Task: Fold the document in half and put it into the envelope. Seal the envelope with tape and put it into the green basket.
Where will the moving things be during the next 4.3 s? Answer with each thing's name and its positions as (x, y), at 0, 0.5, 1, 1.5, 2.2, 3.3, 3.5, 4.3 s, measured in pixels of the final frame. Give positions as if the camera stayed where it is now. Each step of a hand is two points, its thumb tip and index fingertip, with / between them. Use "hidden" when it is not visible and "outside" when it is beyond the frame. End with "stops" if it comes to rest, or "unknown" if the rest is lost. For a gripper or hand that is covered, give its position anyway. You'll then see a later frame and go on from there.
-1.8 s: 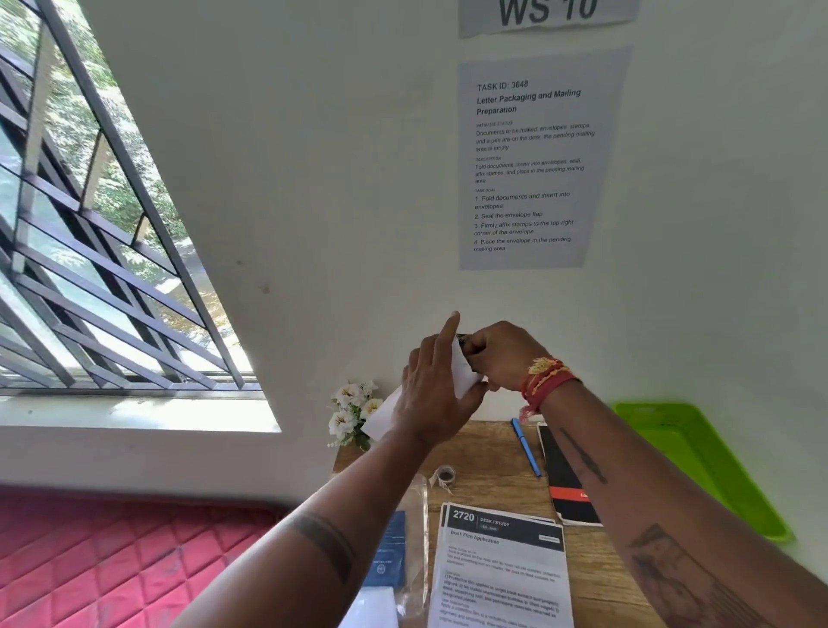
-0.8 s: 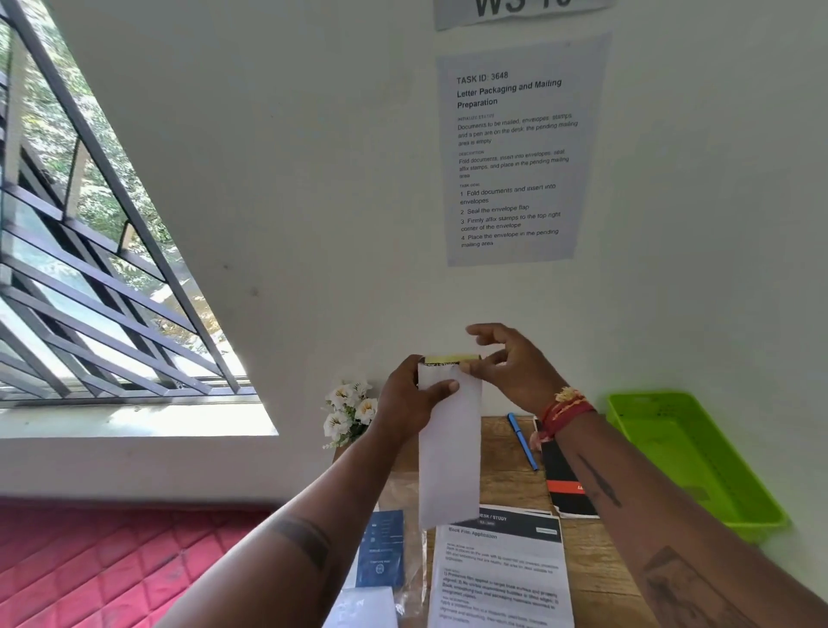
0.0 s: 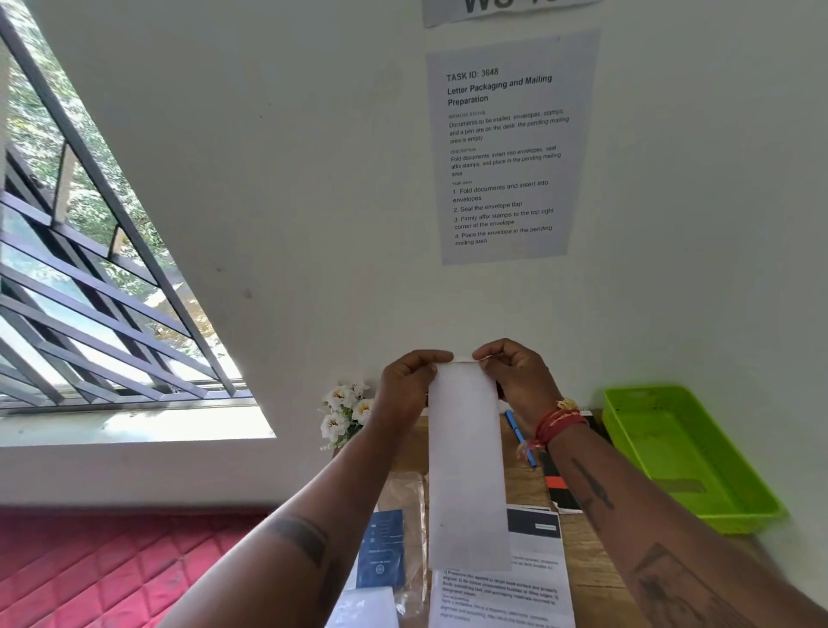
white envelope: (467, 460) (455, 433) (456, 433) (461, 427) hidden (457, 562) (457, 564) (452, 569)
left hand: (428, 371)/(446, 360) (446, 366)/(445, 358) (439, 359)/(444, 354) (451, 363)/(453, 363) (437, 378)/(439, 391) (382, 557)/(377, 544) (381, 557)/(373, 527) (435, 586)/(419, 535)
right hand: (487, 363)/(475, 359) (468, 365)/(474, 359) (477, 367)/(478, 352) (477, 365)/(467, 360) (447, 412)/(434, 410) (529, 554)/(530, 542) (523, 560)/(524, 534) (467, 587)/(475, 537)

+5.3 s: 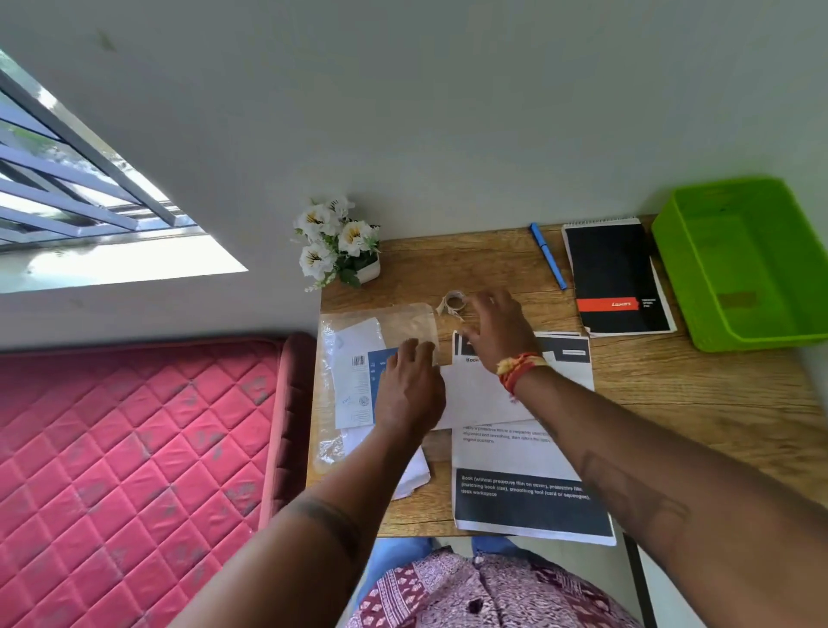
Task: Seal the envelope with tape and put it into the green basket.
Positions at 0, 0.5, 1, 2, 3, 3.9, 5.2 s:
small tape roll: (454, 302) (454, 305) (455, 304) (462, 300) (476, 297) stops
small piece of tape: hidden hidden hidden hidden (460, 300) (533, 343) (545, 356)
left hand: (435, 369)/(430, 346) (436, 307)/(436, 298) (440, 305)/(446, 306) (434, 318)/(435, 319) (450, 306)/(452, 304) (527, 337)/(524, 349) (537, 349)/(535, 363)
right hand: (463, 333)/(468, 304) (456, 314)/(457, 306) (457, 318)/(459, 306) (455, 308)/(459, 297) (474, 292)/(489, 276) (542, 344)/(548, 328) (550, 362)/(551, 365)

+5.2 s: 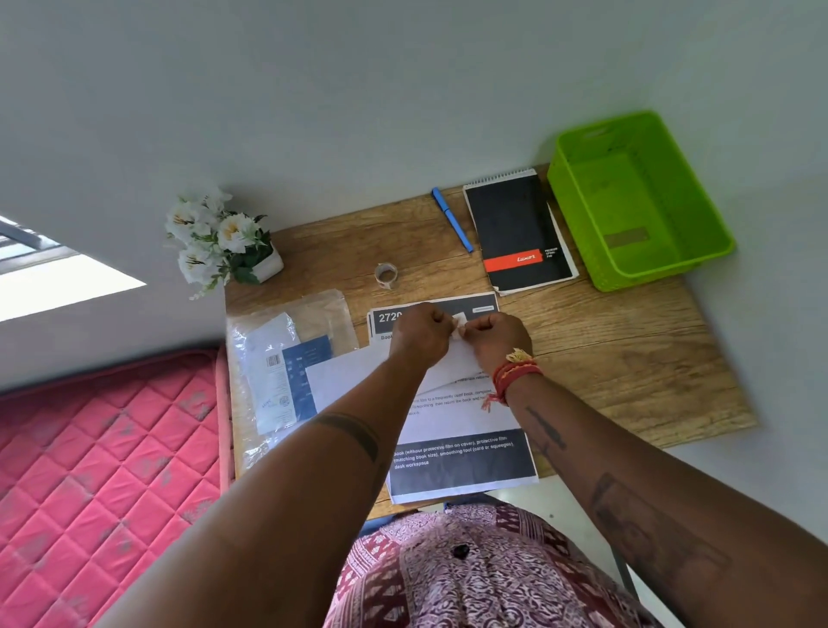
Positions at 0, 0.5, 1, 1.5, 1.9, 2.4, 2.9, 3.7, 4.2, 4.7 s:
white envelope: (386, 365) (386, 365) (386, 365) (386, 365) (385, 359) (385, 362) (385, 362) (406, 356) (412, 275) (438, 246)
small piece of tape: (458, 322) (461, 322) (460, 323) (459, 322) (455, 324) (458, 322) (455, 321) (464, 306) (490, 216) (510, 179)
left hand: (448, 317)/(449, 331) (451, 314)/(450, 326) (453, 313)/(450, 318) (448, 310)/(434, 314) (454, 322)/(437, 313) (448, 315)/(433, 313) (455, 331)/(440, 315) (395, 329)/(403, 317) (315, 300)/(316, 304) (346, 282)/(349, 281)
right hand: (463, 327)/(464, 330) (464, 318)/(469, 329) (459, 318)/(472, 327) (462, 328)/(482, 328) (464, 310)/(480, 334) (461, 334)/(477, 341) (473, 309)/(481, 324) (466, 324)/(468, 324) (494, 246)/(495, 237) (491, 271)/(487, 271)

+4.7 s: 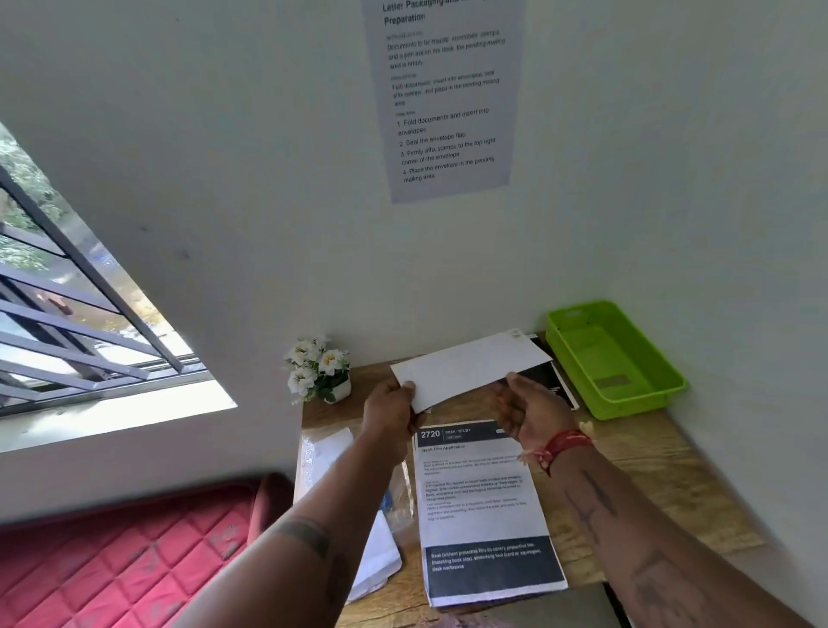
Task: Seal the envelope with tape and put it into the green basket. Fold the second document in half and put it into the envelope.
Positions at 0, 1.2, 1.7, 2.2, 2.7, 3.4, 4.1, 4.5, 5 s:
white envelope: (471, 366) (618, 354) (610, 365) stops
small piece of tape: (516, 334) (581, 333) (575, 336) (575, 336) hidden hidden hidden hidden hidden
printed sheet numbered 2720: (484, 505) (484, 505) (484, 505) (484, 505) (484, 505) (480, 499) (481, 460) (486, 466) (483, 416)
left hand: (410, 385)/(413, 384) (631, 379)/(634, 385) (619, 393)/(614, 403) (537, 420)/(543, 425) (464, 480)/(452, 475) (466, 488)/(456, 477) (469, 464)/(465, 457) (470, 444)/(468, 441) (525, 468)/(483, 416)
right hand: (506, 380)/(504, 381) (659, 375)/(665, 379) (669, 380)/(669, 372) (572, 402)/(570, 399) (480, 460)/(480, 415) (479, 459)/(480, 426) (514, 415)/(512, 405) (529, 423)/(531, 439) (542, 409)/(540, 414)

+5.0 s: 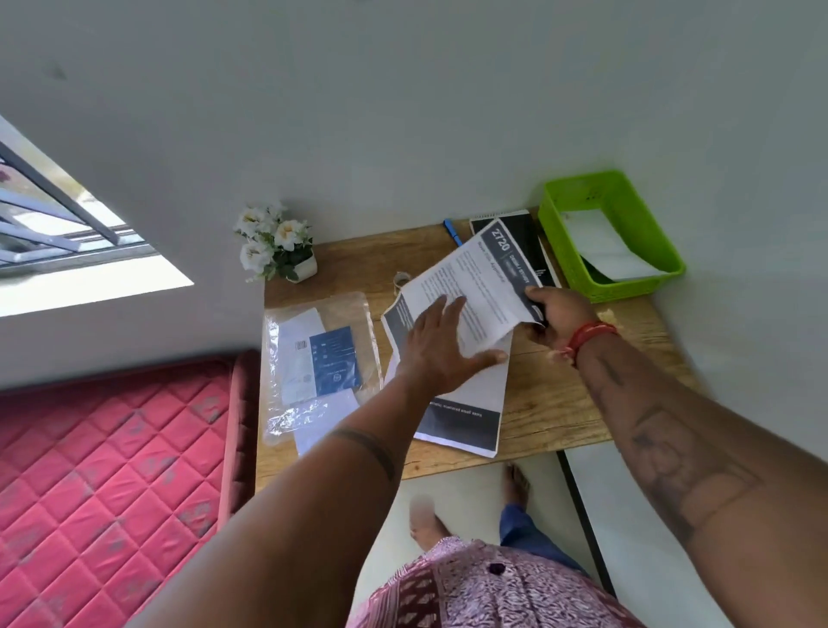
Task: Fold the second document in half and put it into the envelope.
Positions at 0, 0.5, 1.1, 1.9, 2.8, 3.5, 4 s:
printed sheet numbered 2720: (459, 298) (432, 287) (419, 338) (426, 342) (439, 338) (436, 346) (435, 350)
left hand: (500, 352)/(460, 298) (437, 332)/(450, 295) (452, 354)/(441, 327) (454, 390)/(451, 309) (457, 392)/(457, 298) (457, 391)/(451, 305) (470, 395)/(455, 330)
right hand: (525, 291)/(522, 297) (504, 298)/(500, 306) (466, 356)/(466, 349) (467, 334)/(484, 327) (461, 304)/(482, 316) (475, 368)/(489, 321) (482, 378)/(490, 335)

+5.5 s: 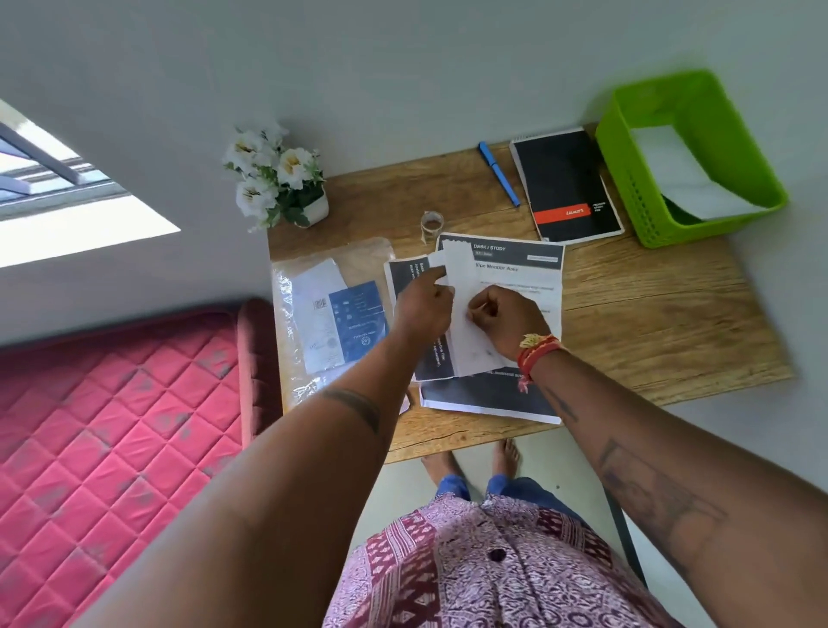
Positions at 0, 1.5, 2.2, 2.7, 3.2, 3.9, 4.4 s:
printed sheet numbered 2720: (453, 313) (451, 312) (455, 312) (456, 310) (455, 311) (451, 310) (473, 299)
left hand: (448, 288)/(448, 268) (454, 340)/(445, 268) (455, 339)/(444, 268) (454, 341)/(445, 268) (455, 343)/(445, 270) (457, 341)/(441, 272) (471, 328)/(463, 279)
right hand: (471, 313)/(472, 309) (468, 255)/(487, 250) (481, 314)/(500, 308) (494, 352)/(514, 343) (481, 304)/(495, 318) (467, 291)/(491, 291) (488, 282)/(502, 287)

